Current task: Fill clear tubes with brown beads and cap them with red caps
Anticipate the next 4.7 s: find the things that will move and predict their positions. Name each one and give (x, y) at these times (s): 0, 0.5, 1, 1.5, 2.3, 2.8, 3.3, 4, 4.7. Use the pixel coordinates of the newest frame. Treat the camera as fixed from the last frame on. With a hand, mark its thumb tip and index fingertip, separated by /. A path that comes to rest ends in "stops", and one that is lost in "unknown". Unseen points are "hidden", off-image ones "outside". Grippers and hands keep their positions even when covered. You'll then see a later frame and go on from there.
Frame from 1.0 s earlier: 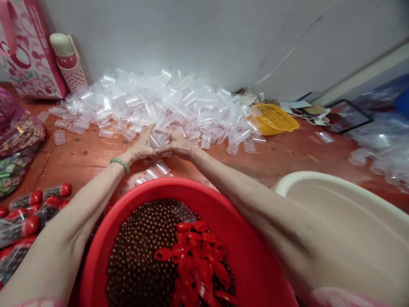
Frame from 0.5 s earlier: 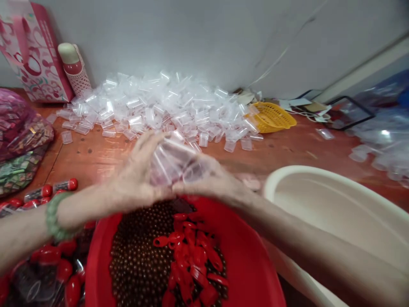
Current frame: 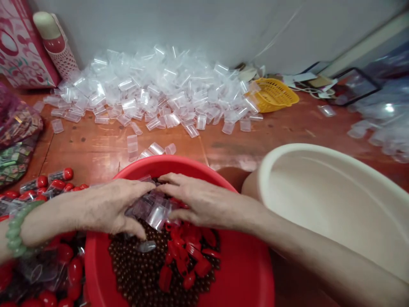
small bunch of clear tubes: (153, 151) (153, 151) (149, 151) (151, 151) (163, 129) (168, 196) (164, 198) (164, 198) hidden
clear plastic tube: hidden hidden hidden hidden hidden (131, 143) (145, 131) (127, 138) (170, 174)
left hand: (148, 234)/(163, 196) (135, 171)/(138, 144) (145, 175)/(153, 149) (142, 174)/(149, 156) (161, 138)/(171, 125) (161, 213)/(177, 199) (150, 155)/(152, 144) (120, 141)/(133, 133) (157, 171)/(166, 165)
right hand: (168, 218)/(154, 198) (169, 163)/(161, 145) (154, 161)/(147, 136) (155, 163)/(145, 147) (163, 137)/(158, 123) (171, 201)/(158, 179) (188, 236)/(184, 236) (183, 224)/(178, 226) (150, 201)/(146, 184)

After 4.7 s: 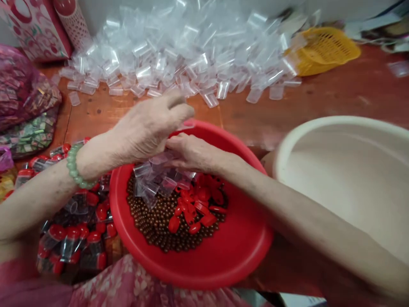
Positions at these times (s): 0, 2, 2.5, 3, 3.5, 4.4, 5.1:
clear plastic tube: (186, 125) hidden hidden (172, 206) (187, 227) (187, 201) (169, 197)
left hand: (173, 124)/(181, 122) (149, 208)/(149, 217) (147, 206)/(144, 213) (155, 215)/(154, 224) (177, 234)/(181, 232) (193, 216)/(203, 195) (188, 206)/(191, 192)
right hand: (163, 164)/(159, 150) (178, 220)/(157, 225) (165, 204)/(164, 201) (176, 204)/(167, 198) (182, 200)/(178, 199) (209, 183)/(179, 170) (186, 214)/(180, 172)

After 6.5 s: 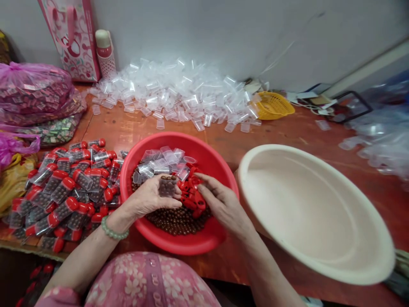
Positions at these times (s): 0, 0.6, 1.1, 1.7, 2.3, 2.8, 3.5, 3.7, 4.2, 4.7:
clear plastic tube: (167, 187) (167, 183) (163, 181) (168, 184) (167, 184) (162, 183) (157, 186) (158, 187) (156, 203) hidden
red cap: (199, 199) (189, 181) (179, 193) (189, 197) (176, 173) (167, 171) (161, 173) (161, 175) (155, 187) hidden
left hand: (185, 208)/(177, 184) (189, 199)/(178, 184) (181, 195)/(176, 184) (184, 192)/(179, 187) (178, 194)/(178, 187) (174, 191)/(172, 190) (159, 168)/(166, 185) (155, 163)/(166, 188) (157, 182)/(153, 192) (84, 178)/(98, 182)
right hand: (196, 185)/(189, 176) (189, 186)/(189, 177) (183, 199)/(176, 184) (192, 199)/(180, 188) (177, 176)/(176, 169) (168, 174)/(169, 171) (145, 196)/(157, 168) (146, 194)/(154, 170) (146, 206)/(144, 180) (165, 190)/(165, 185)

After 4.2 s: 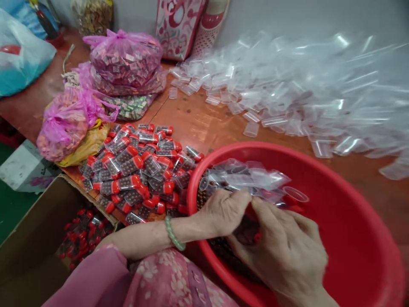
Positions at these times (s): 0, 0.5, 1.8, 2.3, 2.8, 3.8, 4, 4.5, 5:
clear plastic tube: hidden hidden (213, 218) (229, 226) (236, 223) (258, 213) (259, 217) (256, 200) (255, 205)
left hand: (250, 200)/(244, 211) (180, 163)/(183, 171) (221, 181)/(226, 184) (222, 181)/(229, 185) (223, 182)/(228, 186) (263, 225)/(270, 206) (261, 227)/(274, 219) (269, 216)/(275, 208) (262, 216)/(273, 205)
right hand: (221, 220)/(253, 196) (247, 211)/(245, 205) (220, 230)/(212, 231) (220, 244)/(228, 237) (232, 231)/(226, 228) (262, 228)/(251, 207) (265, 231)/(259, 206) (303, 232)/(302, 234) (266, 227)/(251, 217)

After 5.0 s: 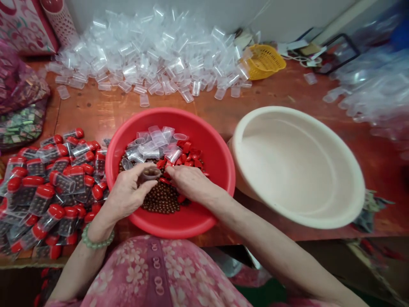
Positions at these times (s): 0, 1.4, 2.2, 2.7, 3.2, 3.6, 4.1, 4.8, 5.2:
clear plastic tube: (150, 175) (137, 173) (145, 172) (146, 176) (147, 175) (148, 176) (149, 178) stops
red cap: (169, 172) (154, 191) (164, 160) (154, 167) (157, 170) (151, 168) (150, 170) (160, 174) (151, 170)
left hand: (156, 180)/(160, 167) (154, 183)/(148, 170) (157, 178)/(158, 172) (160, 182)/(158, 179) (159, 182)/(159, 178) (160, 185)/(158, 183) (161, 186)/(162, 183) stops
right hand: (176, 178)/(169, 176) (161, 194)/(150, 187) (165, 159)/(164, 149) (158, 170)/(152, 166) (162, 172)/(156, 170) (153, 170)/(148, 169) (154, 172)/(150, 172) (162, 178)/(159, 181) (155, 171)/(151, 171)

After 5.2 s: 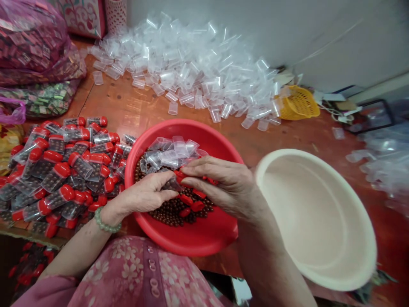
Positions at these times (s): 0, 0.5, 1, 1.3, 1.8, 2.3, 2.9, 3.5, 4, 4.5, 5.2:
clear plastic tube: (171, 183) (173, 183) (168, 179) (166, 180) (163, 179) (164, 181) (161, 175) (159, 182) (159, 181) (156, 205) (67, 159)
red cap: (181, 177) (190, 179) (175, 169) (170, 171) (167, 169) (167, 172) (163, 163) (162, 169) (162, 167) (158, 188) (73, 149)
left hand: (180, 194)/(183, 191) (180, 191)/(182, 189) (181, 192)/(192, 179) (181, 189)/(184, 182) (176, 185)/(179, 181) (177, 187)/(183, 181) (174, 173)/(172, 179) (162, 160)/(169, 171) (157, 154)/(171, 170) unknown
right hand: (185, 180)/(181, 179) (196, 184)/(192, 181) (176, 174)/(175, 172) (169, 183)/(172, 169) (160, 189)/(162, 162) (157, 188)/(162, 164) (149, 189)/(164, 152) (147, 188)/(155, 161) (150, 186)/(157, 158) (150, 199)/(152, 179) (171, 176)/(169, 166)

